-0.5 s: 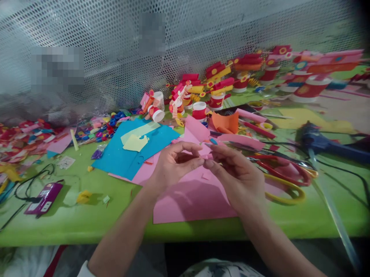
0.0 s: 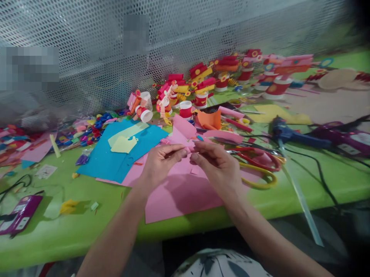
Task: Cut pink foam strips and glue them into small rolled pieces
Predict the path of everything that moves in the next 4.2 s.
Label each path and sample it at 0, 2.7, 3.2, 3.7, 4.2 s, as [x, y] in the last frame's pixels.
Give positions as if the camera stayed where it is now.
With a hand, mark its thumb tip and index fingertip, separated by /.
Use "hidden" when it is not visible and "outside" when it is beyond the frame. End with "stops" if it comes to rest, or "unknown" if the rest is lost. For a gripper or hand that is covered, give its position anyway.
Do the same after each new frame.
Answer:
small pink foam piece: [190, 148] [191, 149] [195, 150] [186, 146] [181, 143]
scissors with red and yellow handles: [249, 163] [254, 154] [248, 150] [236, 171] [229, 181]
left hand: [189, 151]/[191, 149] [194, 153]/[197, 152] [201, 155]/[200, 157] [186, 146]/[187, 147] [179, 140]/[181, 140]
right hand: [191, 154]/[195, 144] [253, 143]/[237, 160] [271, 131]/[234, 165] [226, 177]/[222, 158] [219, 188]/[217, 165]

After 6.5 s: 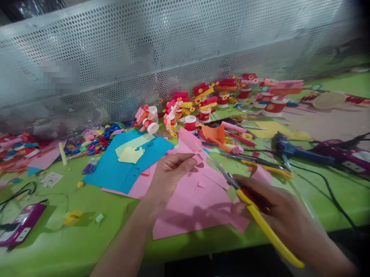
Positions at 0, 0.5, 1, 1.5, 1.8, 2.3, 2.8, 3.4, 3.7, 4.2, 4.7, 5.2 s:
small pink foam piece: [197, 159] [193, 156] [181, 151] [175, 150] [173, 148] [166, 146] [170, 148] [206, 168] [209, 171] stops
scissors with red and yellow handles: [243, 194] [240, 189] [235, 190] [233, 178] [235, 170] [223, 171] [223, 172] [228, 168] stops
left hand: [196, 158]/[197, 157] [192, 155]/[193, 156] [180, 149]/[180, 152] [174, 148]/[173, 150] [170, 147]/[170, 149] [166, 146]/[165, 148] [170, 146]/[169, 149] [205, 169]/[205, 165] [210, 173]/[212, 167] [214, 174]/[214, 169] [216, 176]/[214, 166] [211, 172]/[211, 167]
right hand: [231, 197]/[229, 179] [229, 197]/[225, 182] [225, 192]/[225, 177] [233, 186]/[235, 174] [238, 177]/[241, 167] [225, 175]/[226, 169] [223, 172]/[224, 168] [210, 174]/[208, 164] [210, 176]/[211, 169] [216, 176]/[212, 174] [216, 175]/[215, 173] [210, 176]/[212, 172]

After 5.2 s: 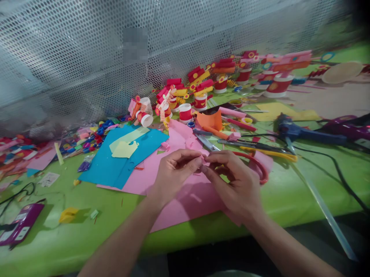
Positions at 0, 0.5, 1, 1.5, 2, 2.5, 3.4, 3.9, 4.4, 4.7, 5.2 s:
small pink foam piece: [203, 159] [203, 162] [203, 161] [206, 159] [199, 159] [197, 161] [195, 158] [190, 151] [171, 138] [171, 137] [174, 138]
blue hot glue gun: [296, 131] [296, 131] [296, 131] [296, 131] [296, 131] [298, 131] [327, 114] outside [228, 138] [228, 148] [223, 152]
left hand: [203, 160]/[203, 155] [201, 159]/[203, 156] [202, 158]/[203, 157] [203, 161]/[203, 155] [199, 156]/[197, 154] [197, 158]/[195, 155] [196, 155]/[195, 154] [190, 151]/[187, 147] [169, 137]/[166, 134] [169, 136]/[167, 133] [173, 137]/[171, 134]
right hand: [203, 165]/[205, 161] [205, 165]/[205, 163] [207, 163]/[207, 165] [211, 160]/[210, 163] [301, 176]/[297, 167] [321, 135]/[316, 130] [322, 116]/[329, 111] outside/[352, 111] [217, 149]/[210, 155] [213, 159]/[213, 164] [213, 158]/[209, 167]

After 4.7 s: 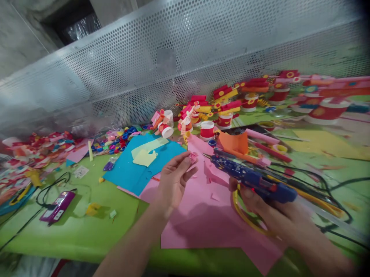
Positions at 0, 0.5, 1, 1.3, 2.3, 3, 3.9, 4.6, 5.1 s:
small pink foam piece: [193, 158] [196, 160] [197, 163] [198, 164] [200, 166] stops
blue hot glue gun: [254, 180] [248, 183] [249, 182] [250, 182] hidden [254, 183] [264, 186] [255, 186] [256, 186]
left hand: [191, 157]/[189, 152] [195, 159]/[193, 155] [197, 160]/[197, 157] [197, 160]/[199, 158] [197, 161]/[203, 161] stops

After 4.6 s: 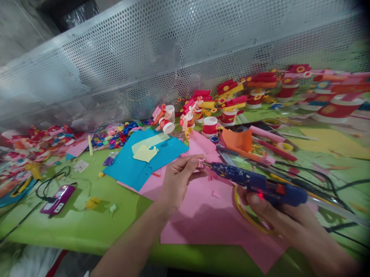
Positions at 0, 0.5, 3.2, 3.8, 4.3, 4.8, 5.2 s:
right hand: [239, 195]/[253, 211] [240, 194]/[257, 214] [242, 193]/[260, 217] [246, 190]/[262, 216] [244, 193]/[260, 214] [242, 197]/[256, 213] [243, 194]/[259, 214]

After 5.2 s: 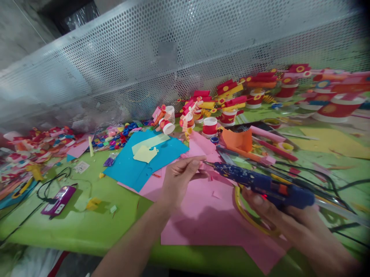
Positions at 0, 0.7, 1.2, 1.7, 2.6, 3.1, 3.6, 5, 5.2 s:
small pink foam piece: [202, 165] [200, 162] [198, 161] [221, 178] [224, 183] [225, 186] [220, 182] [222, 180] [222, 180]
blue hot glue gun: [267, 187] [269, 187] [274, 185] [268, 161] [260, 164] [258, 163] [264, 164] stops
left hand: [200, 160]/[205, 158] [199, 157]/[202, 156] [197, 156]/[199, 156] [219, 173]/[221, 175] [224, 177]/[227, 180] [240, 193]/[241, 182] [228, 185]/[219, 157] [229, 185]/[219, 178] [228, 184]/[220, 179]
right hand: [243, 195]/[260, 214] [242, 195]/[258, 213] [252, 190]/[248, 199] [230, 173]/[240, 175] [222, 182]/[234, 180] [221, 185]/[230, 177] [226, 185]/[231, 172] [224, 182]/[232, 176] [225, 182]/[231, 175]

